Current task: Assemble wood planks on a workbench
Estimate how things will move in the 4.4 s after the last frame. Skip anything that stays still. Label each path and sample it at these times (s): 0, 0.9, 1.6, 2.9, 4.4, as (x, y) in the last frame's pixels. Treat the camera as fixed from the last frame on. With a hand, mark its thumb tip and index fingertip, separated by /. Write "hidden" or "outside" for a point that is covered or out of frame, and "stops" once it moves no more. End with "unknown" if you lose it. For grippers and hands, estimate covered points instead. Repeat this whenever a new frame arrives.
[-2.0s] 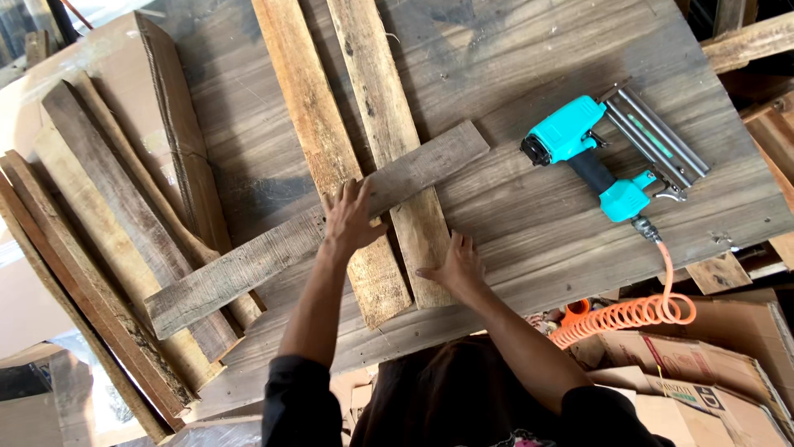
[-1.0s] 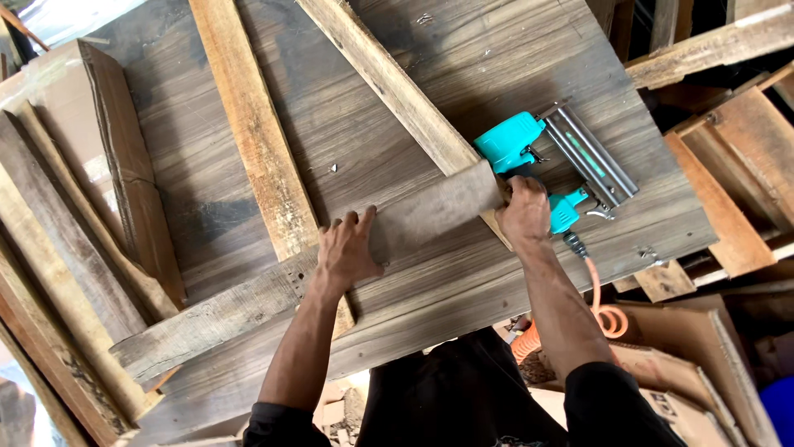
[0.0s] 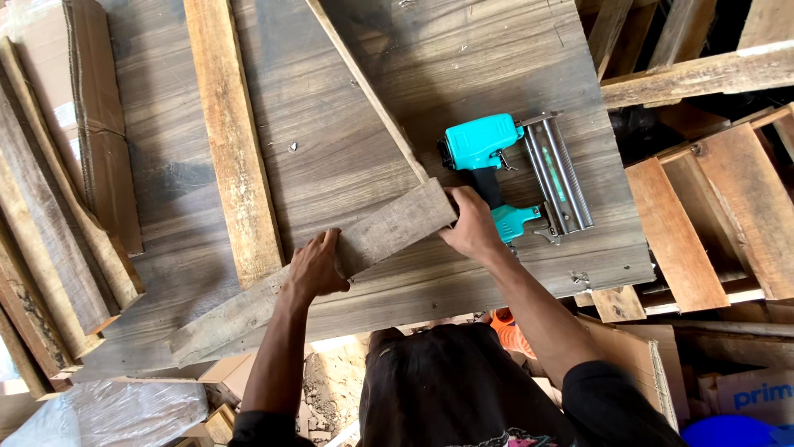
grey weathered plank: (315, 271) (311, 280) (301, 277) (275, 294) (301, 280)
pale plank with dark spots: (372, 97) (380, 114) (374, 117) (376, 120) (386, 121)
left hand: (347, 288)/(338, 235) (443, 187)/(415, 195) (425, 184)/(406, 183) (402, 199)/(387, 207) (434, 202)/(411, 208)
right hand: (447, 227)/(444, 188) (448, 226)/(444, 204) (440, 228)/(432, 200) (432, 226)/(432, 226) (434, 245)/(436, 213)

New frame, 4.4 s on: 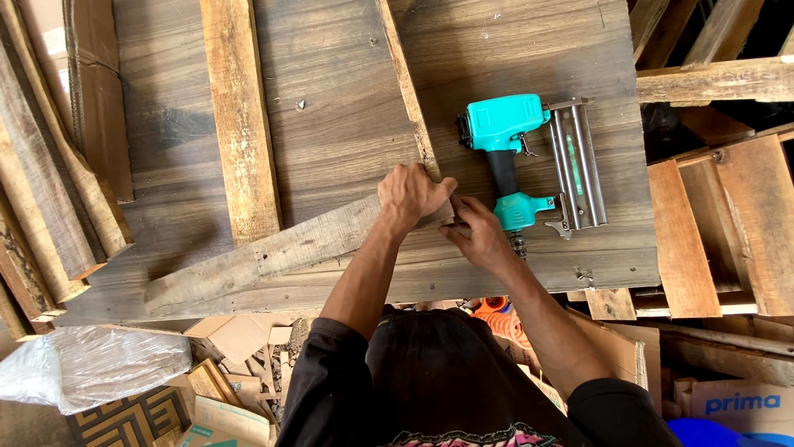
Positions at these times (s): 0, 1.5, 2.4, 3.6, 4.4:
grey weathered plank: (300, 248) (289, 254) (286, 247) stops
pale plank with dark spots: (407, 89) (401, 76) (399, 73) (399, 78) (397, 54)
left hand: (448, 182)/(421, 186) (437, 186)/(420, 187) (440, 189)/(419, 170) (436, 187)/(417, 175) (444, 180)/(415, 141)
right hand: (441, 227)/(447, 194) (444, 233)/(455, 224) (442, 233)/(451, 225) (444, 231)/(459, 235) (498, 180)/(528, 140)

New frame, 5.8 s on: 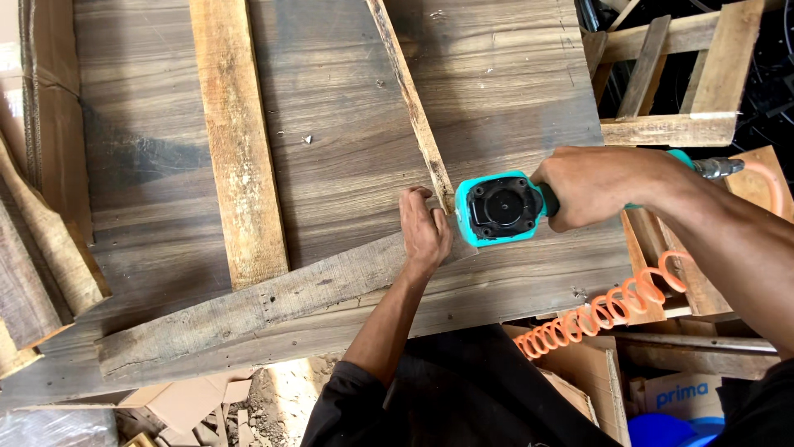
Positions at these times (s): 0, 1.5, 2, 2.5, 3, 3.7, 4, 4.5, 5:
turquoise nail gun: (540, 201) (521, 199) (538, 206) (529, 207) (520, 211) (529, 220) (529, 221) (529, 228) (527, 228)
left hand: (432, 215)/(431, 199) (425, 215)/(424, 196) (427, 213)/(424, 195) (427, 212)/(425, 194) (444, 254)/(426, 224) (435, 274)/(416, 220) stops
right hand: (557, 228)/(567, 214) (543, 220)/(539, 202) (562, 228)/(581, 212) (548, 236)/(545, 214) (546, 236)/(537, 212) (551, 247)/(551, 223) (549, 248)/(547, 222) (553, 255)/(550, 230) (551, 255)/(547, 232)

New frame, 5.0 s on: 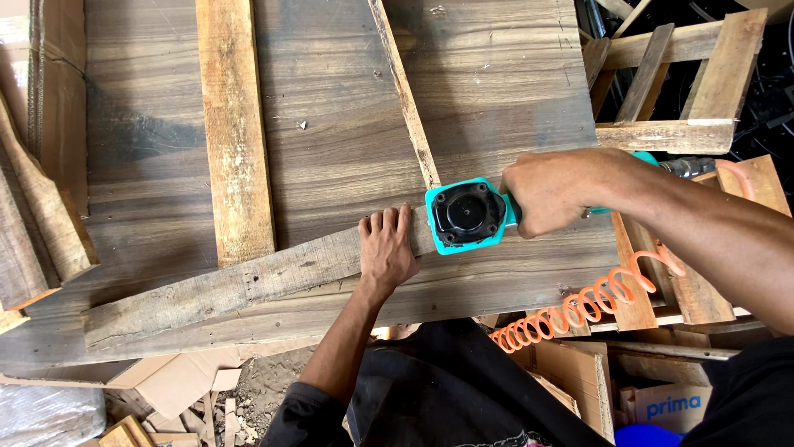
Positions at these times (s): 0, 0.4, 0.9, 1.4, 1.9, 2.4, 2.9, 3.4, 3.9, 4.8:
grey weathered plank: (270, 276) (271, 278) (271, 278) (267, 279) (275, 275) (307, 269) (326, 262) (335, 258) (344, 258) (309, 248)
pale plank with dark spots: (404, 94) (404, 94) (404, 94) (404, 94) (404, 94) (404, 94) (404, 94) (404, 94) (428, 67) (399, 65)
golden yellow plank: (232, 124) (232, 124) (232, 124) (232, 124) (232, 124) (232, 124) (232, 124) (232, 124) (225, 112) (172, 96)
turquoise nail gun: (506, 209) (515, 210) (510, 212) (505, 221) (532, 193) (524, 216) (547, 216) stops
left hand: (416, 261)/(405, 209) (416, 261)/(405, 210) (417, 260)/(404, 209) (417, 263)/(404, 210) (423, 262)/(404, 206) (461, 251)/(422, 201) (479, 239)/(449, 188) (485, 233)/(460, 176) (295, 236)/(257, 214) (218, 216)/(174, 177)
right hand: (527, 235)/(526, 214) (536, 240)/(536, 221) (528, 243)/(532, 221) (526, 248)/(529, 225) (550, 238)/(547, 194) (531, 245)/(530, 208) (540, 235)/(543, 204) (506, 222)/(509, 190) (320, 301)/(283, 244) (282, 297)/(246, 249)

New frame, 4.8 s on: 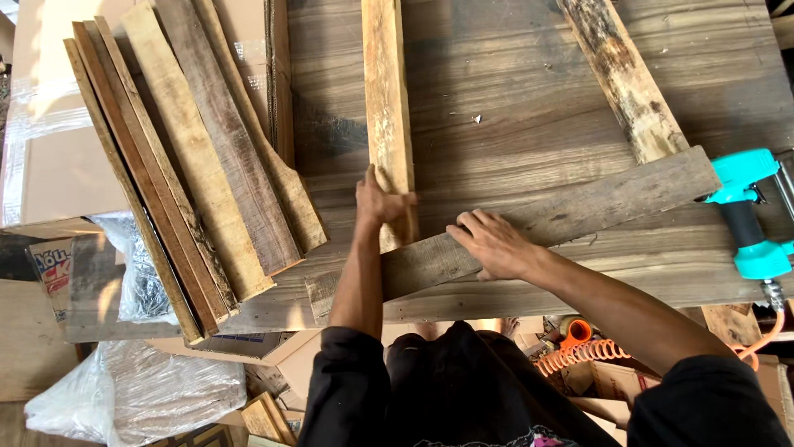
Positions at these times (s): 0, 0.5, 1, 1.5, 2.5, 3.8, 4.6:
grey weathered plank: (514, 231) (552, 176) (568, 136) (579, 135) (573, 151) (571, 153) (564, 154)
pale plank with dark spots: (608, 52) (636, 42) (669, 14) (674, 14) (667, 27) (656, 25) (656, 25)
golden yellow plank: (387, 97) (362, 103) (353, 110) (343, 106) (367, 112) stops
left hand: (421, 202)/(375, 169) (385, 171)/(344, 154) (358, 180)/(350, 173) (361, 197)/(352, 188) (406, 216)/(388, 194) (422, 236)/(397, 205) (420, 235)/(393, 193)
right hand: (482, 278)/(452, 231) (491, 227)/(462, 190) (483, 212)/(458, 166) (458, 218)/(446, 168) (477, 220)/(470, 167) stops

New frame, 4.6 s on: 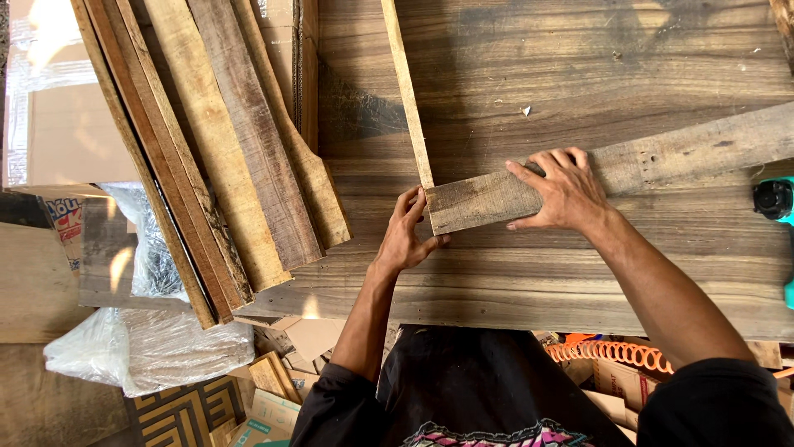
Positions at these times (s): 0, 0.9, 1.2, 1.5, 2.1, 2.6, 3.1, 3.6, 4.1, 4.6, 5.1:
grey weathered plank: (630, 166) (623, 168) (627, 169) (624, 168) (621, 166) (621, 164) (618, 166) (623, 166) (668, 158) (676, 148) (676, 148)
golden yellow plank: (407, 93) (407, 92) (407, 88) (405, 87) (407, 93) (404, 91) (407, 97) (407, 97) (409, 45) stops
turquoise nail gun: (782, 217) (782, 217) (782, 217) (782, 217) (782, 217) (782, 217) (782, 217) (782, 217) (782, 217) (782, 217) outside
left hand: (450, 239)/(424, 188) (434, 241)/(424, 193) (437, 240)/(427, 195) (439, 240)/(428, 194) (440, 239)/(422, 191) (434, 241)/(423, 190) (443, 234)/(434, 219) (441, 236)/(433, 221) (470, 232)/(461, 213) (751, 251)/(752, 227) outside/(787, 164)
right hand: (510, 230)/(509, 163) (425, 246)/(427, 188) (427, 248)/(429, 190) (428, 249)/(430, 190) (427, 251)/(428, 188) (423, 249)/(426, 188) (428, 263)/(429, 186) (427, 261)/(428, 184) (473, 230)/(497, 162) (775, 208)/outside (733, 243)/outside

